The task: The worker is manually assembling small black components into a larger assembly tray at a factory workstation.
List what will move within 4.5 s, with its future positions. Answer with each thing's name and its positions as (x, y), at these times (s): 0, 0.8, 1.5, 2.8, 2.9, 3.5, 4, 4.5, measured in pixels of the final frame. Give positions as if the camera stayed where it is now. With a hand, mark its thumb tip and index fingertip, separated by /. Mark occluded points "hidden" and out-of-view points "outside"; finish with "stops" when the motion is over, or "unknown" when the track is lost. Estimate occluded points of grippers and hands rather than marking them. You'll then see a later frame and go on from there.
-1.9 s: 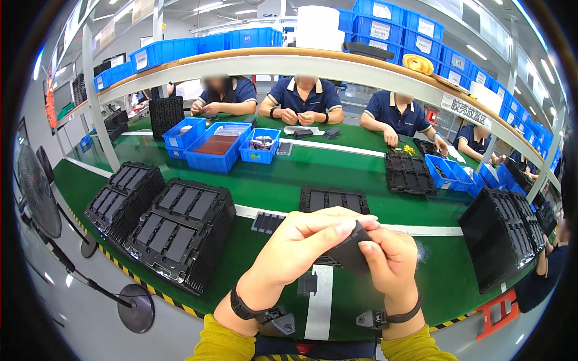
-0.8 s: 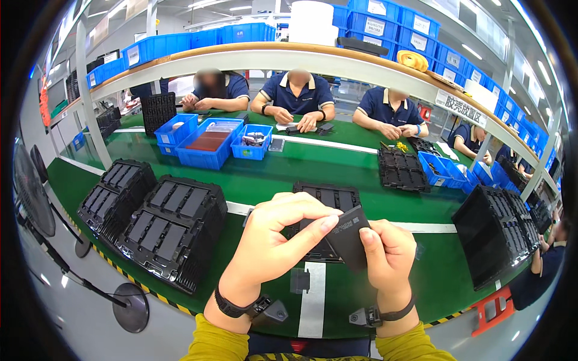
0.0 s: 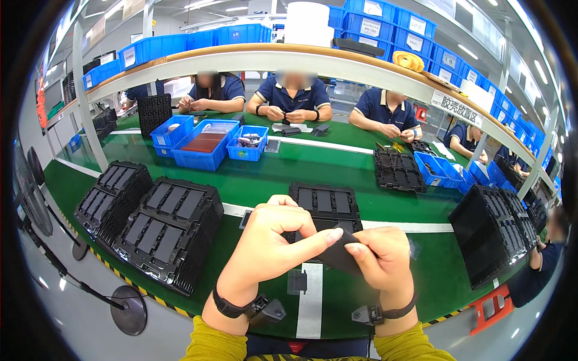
flat black battery: (340, 251) (335, 238) (330, 239) (336, 221) (334, 228) (346, 233) stops
small sheet of black adhesive strips: (297, 282) (297, 282) (297, 282) (297, 282) (297, 282) (297, 282) (311, 261) (320, 259)
left hand: (332, 236)/(310, 247) (333, 237)/(327, 203) (328, 241)/(334, 205) (278, 218)/(281, 232) (284, 222)/(284, 234) (280, 221)/(280, 233) (305, 239)/(299, 229) (312, 258)/(311, 236)
right hand: (343, 246)/(347, 244) (353, 226)/(332, 229) (336, 256)/(345, 248) (343, 220)/(341, 227) (336, 230)/(336, 235) (313, 277)/(315, 261) (318, 277)/(318, 251) (332, 258)/(336, 254)

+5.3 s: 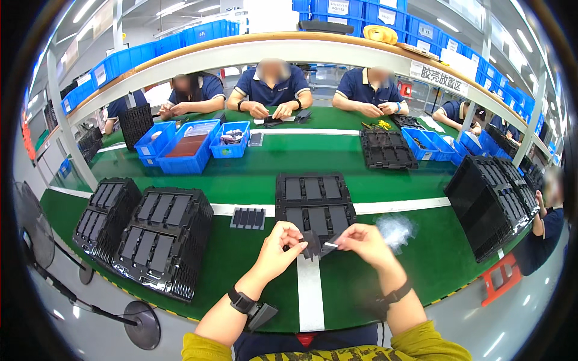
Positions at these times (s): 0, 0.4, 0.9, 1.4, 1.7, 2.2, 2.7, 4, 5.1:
flat black battery: (294, 219) (294, 219) (294, 219) (294, 219) (295, 215) (333, 232) (314, 253) (315, 253) (332, 242)
small sheet of black adhesive strips: (311, 245) (306, 280) stops
clear backing film: (329, 246) (392, 229) (383, 225) hidden hidden hidden hidden hidden hidden
left hand: (304, 242)/(297, 232) (302, 277)/(302, 270) (288, 234)/(284, 228) (295, 235)/(284, 221) (296, 223)/(298, 217) (321, 262)/(332, 256) (300, 228)/(314, 233) (316, 248)/(319, 228) (327, 257)/(327, 229)
right hand: (341, 241)/(340, 239) (395, 228)/(395, 228) (387, 214)/(388, 214) (336, 236)/(341, 235) (334, 229)/(336, 229) (333, 235)/(330, 242) (316, 258)/(314, 260) (321, 256)/(318, 260) (335, 246)/(331, 247)

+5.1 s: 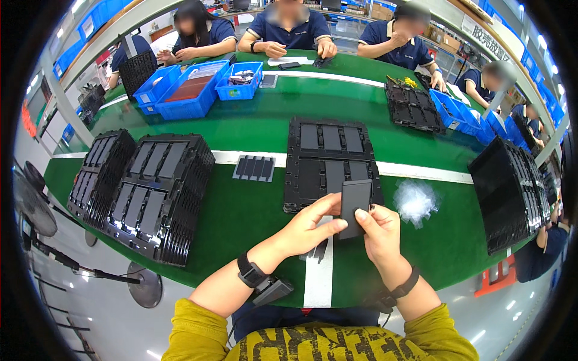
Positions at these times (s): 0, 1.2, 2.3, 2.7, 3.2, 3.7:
flat black battery: (354, 208) (341, 232) (337, 229) (363, 227) (366, 220) (352, 250)
left hand: (345, 225)/(347, 191) (338, 223)/(340, 216) (333, 220)/(335, 210) (353, 229)/(361, 190) (309, 258)/(319, 232) (309, 264)/(315, 231)
right hand: (355, 212)/(350, 213) (350, 220)/(348, 206) (362, 231)/(339, 224) (386, 238)/(345, 226) (379, 235)/(356, 218) (361, 262)/(351, 246)

